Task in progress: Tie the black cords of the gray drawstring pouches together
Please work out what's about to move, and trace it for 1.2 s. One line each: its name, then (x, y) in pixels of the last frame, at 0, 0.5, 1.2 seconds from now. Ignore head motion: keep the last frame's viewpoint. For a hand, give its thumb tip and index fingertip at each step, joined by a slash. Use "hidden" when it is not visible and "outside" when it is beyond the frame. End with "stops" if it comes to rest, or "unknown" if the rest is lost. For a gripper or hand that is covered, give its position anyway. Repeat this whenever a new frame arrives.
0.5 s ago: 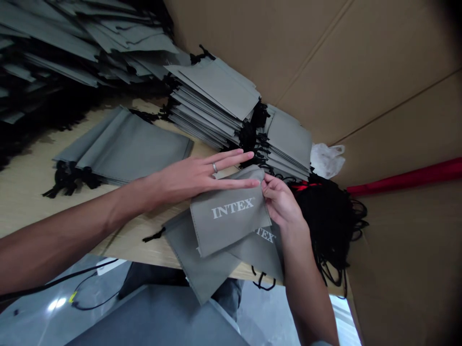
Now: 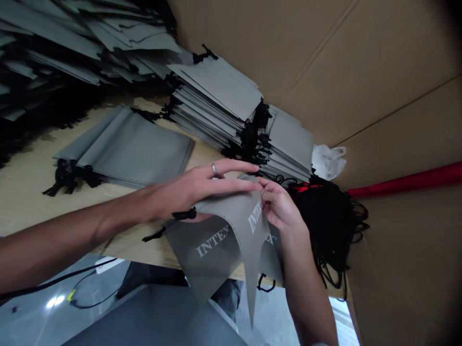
gray INTEX drawstring pouch: (242, 219) (193, 235) (202, 235)
left hand: (228, 201)/(257, 193) (233, 187)/(227, 191) (232, 191)/(231, 197)
right hand: (250, 192)/(250, 185) (254, 174)/(239, 184) (238, 187)/(238, 187)

